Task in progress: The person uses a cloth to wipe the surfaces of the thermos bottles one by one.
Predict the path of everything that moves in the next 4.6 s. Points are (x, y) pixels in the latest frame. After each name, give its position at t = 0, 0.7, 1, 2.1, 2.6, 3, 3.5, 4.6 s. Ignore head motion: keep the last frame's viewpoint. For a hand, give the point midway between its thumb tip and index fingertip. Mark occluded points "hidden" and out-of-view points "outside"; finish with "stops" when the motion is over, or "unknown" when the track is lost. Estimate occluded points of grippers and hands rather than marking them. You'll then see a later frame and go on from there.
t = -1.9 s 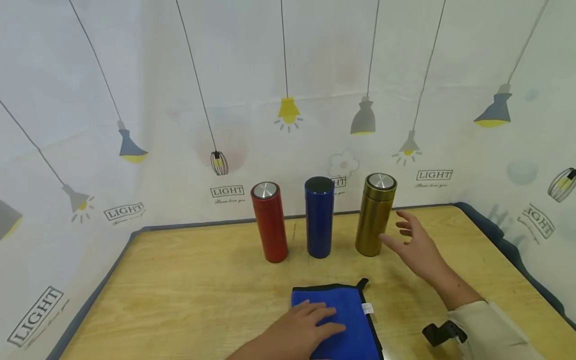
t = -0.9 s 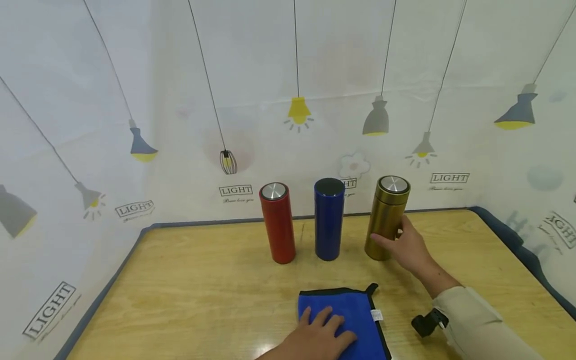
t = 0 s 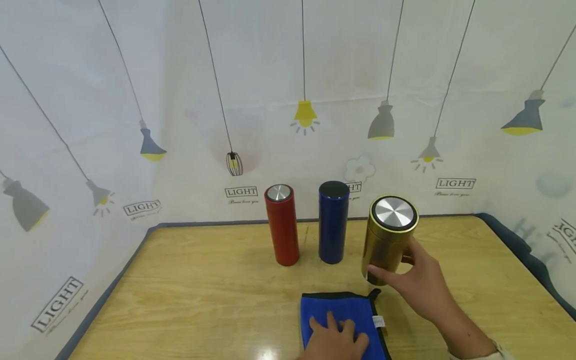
gold thermos bottle: (387, 242) (387, 256) (388, 261) (337, 297) (332, 301) (341, 294) (337, 294) (350, 279)
blue cloth with black trim: (344, 327) (342, 310) (320, 299) (291, 265) (284, 262) (295, 271) (289, 268) (310, 284)
left hand: (363, 350) (336, 309) (322, 284) (302, 261) (294, 259) (302, 263) (301, 262) (326, 279)
right hand: (374, 246) (370, 263) (371, 268) (334, 295) (330, 301) (338, 290) (337, 289) (349, 278)

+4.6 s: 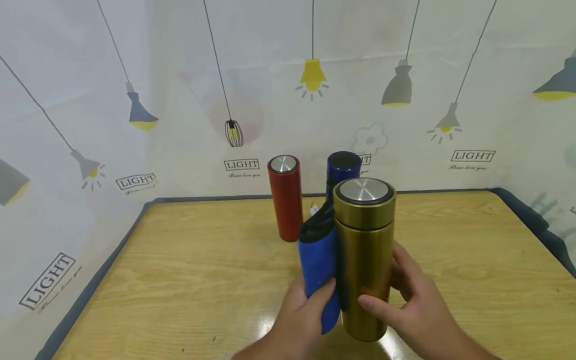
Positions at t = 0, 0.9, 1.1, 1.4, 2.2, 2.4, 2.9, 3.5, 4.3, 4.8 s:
gold thermos bottle: (364, 261) (348, 270) (349, 271) (341, 278) (357, 270) (353, 272) (351, 274) (351, 274) (360, 268) (365, 266)
blue cloth with black trim: (319, 265) (298, 251) (300, 256) (287, 245) (309, 263) (301, 258) (297, 255) (300, 263) (313, 273) (316, 275)
left hand: (336, 260) (318, 252) (320, 252) (304, 245) (325, 259) (318, 253) (313, 257) (313, 264) (328, 277) (329, 276)
right hand: (361, 259) (349, 269) (348, 267) (343, 274) (355, 270) (353, 272) (355, 271) (364, 274) stops

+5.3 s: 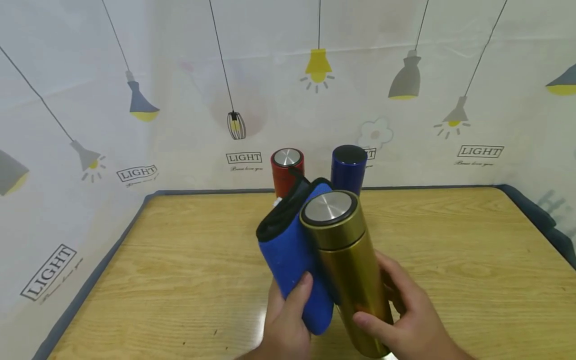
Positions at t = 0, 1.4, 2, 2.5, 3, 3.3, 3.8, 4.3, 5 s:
gold thermos bottle: (350, 272) (368, 261) (361, 264) (357, 267) (347, 270) (350, 274) (359, 265) (352, 269) (362, 263)
blue cloth with black trim: (293, 253) (318, 266) (310, 264) (308, 269) (300, 255) (302, 247) (310, 252) (298, 248) (313, 261)
left hand: (305, 258) (336, 264) (326, 256) (327, 262) (319, 249) (316, 252) (319, 255) (310, 260) (324, 259)
right hand: (357, 278) (366, 274) (363, 273) (378, 263) (354, 274) (350, 285) (355, 277) (351, 283) (359, 275)

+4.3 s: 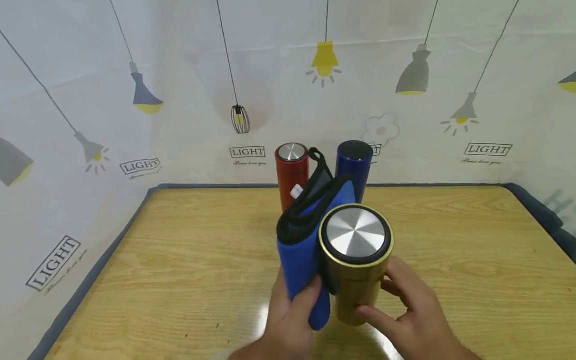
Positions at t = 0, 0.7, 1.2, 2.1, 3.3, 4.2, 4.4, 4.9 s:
gold thermos bottle: (356, 267) (366, 261) (360, 261) (356, 260) (357, 266) (391, 260) (387, 259) (345, 265)
blue cloth with black trim: (302, 245) (318, 258) (314, 257) (311, 251) (305, 248) (328, 251) (326, 255) (296, 238)
left hand: (314, 257) (328, 256) (338, 257) (326, 249) (315, 251) (337, 257) (333, 256) (304, 243)
right hand: (355, 280) (363, 273) (358, 273) (356, 274) (357, 284) (369, 285) (366, 284) (353, 281)

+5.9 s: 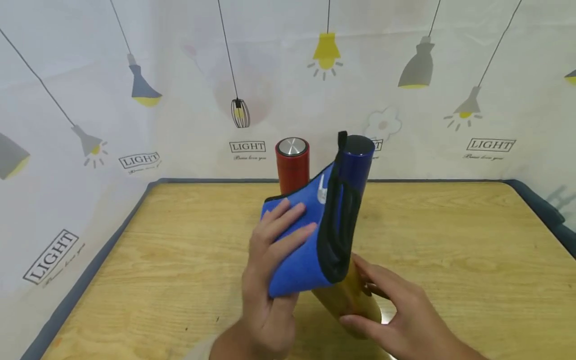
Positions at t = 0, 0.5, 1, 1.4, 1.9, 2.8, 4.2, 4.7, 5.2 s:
gold thermos bottle: (342, 290) (337, 284) (349, 284) (344, 286) (348, 283) (371, 253) (413, 232) (416, 234) (421, 234)
blue cloth with black trim: (311, 233) (309, 239) (313, 234) (309, 238) (311, 230) (316, 256) (355, 288) (364, 298) (360, 291)
left hand: (303, 246) (293, 244) (296, 251) (293, 246) (295, 249) (317, 234) (341, 253) (347, 257) (342, 251)
right hand: (341, 279) (342, 280) (347, 279) (345, 282) (347, 278) (369, 272) (390, 262) stops

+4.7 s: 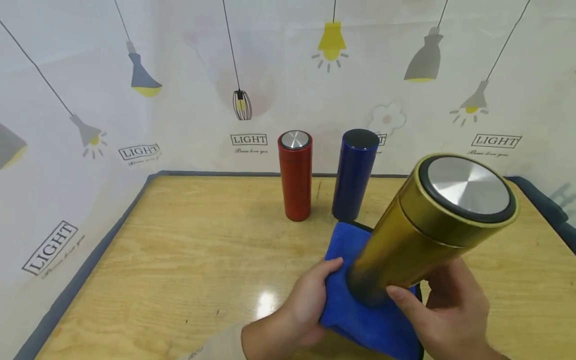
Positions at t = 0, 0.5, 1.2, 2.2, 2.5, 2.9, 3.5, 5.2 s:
gold thermos bottle: (423, 232) (429, 232) (469, 192) (441, 194) (438, 191) (435, 186) stops
blue cloth with black trim: (366, 294) (362, 288) (364, 276) (352, 264) (354, 268) (355, 268) (356, 268) (352, 265)
left hand: (349, 253) (345, 247) (336, 242) (321, 231) (325, 233) (326, 233) (326, 234) (319, 231)
right hand: (395, 260) (398, 260) (433, 218) (433, 199) (432, 195) (429, 191) (430, 218) (359, 180)

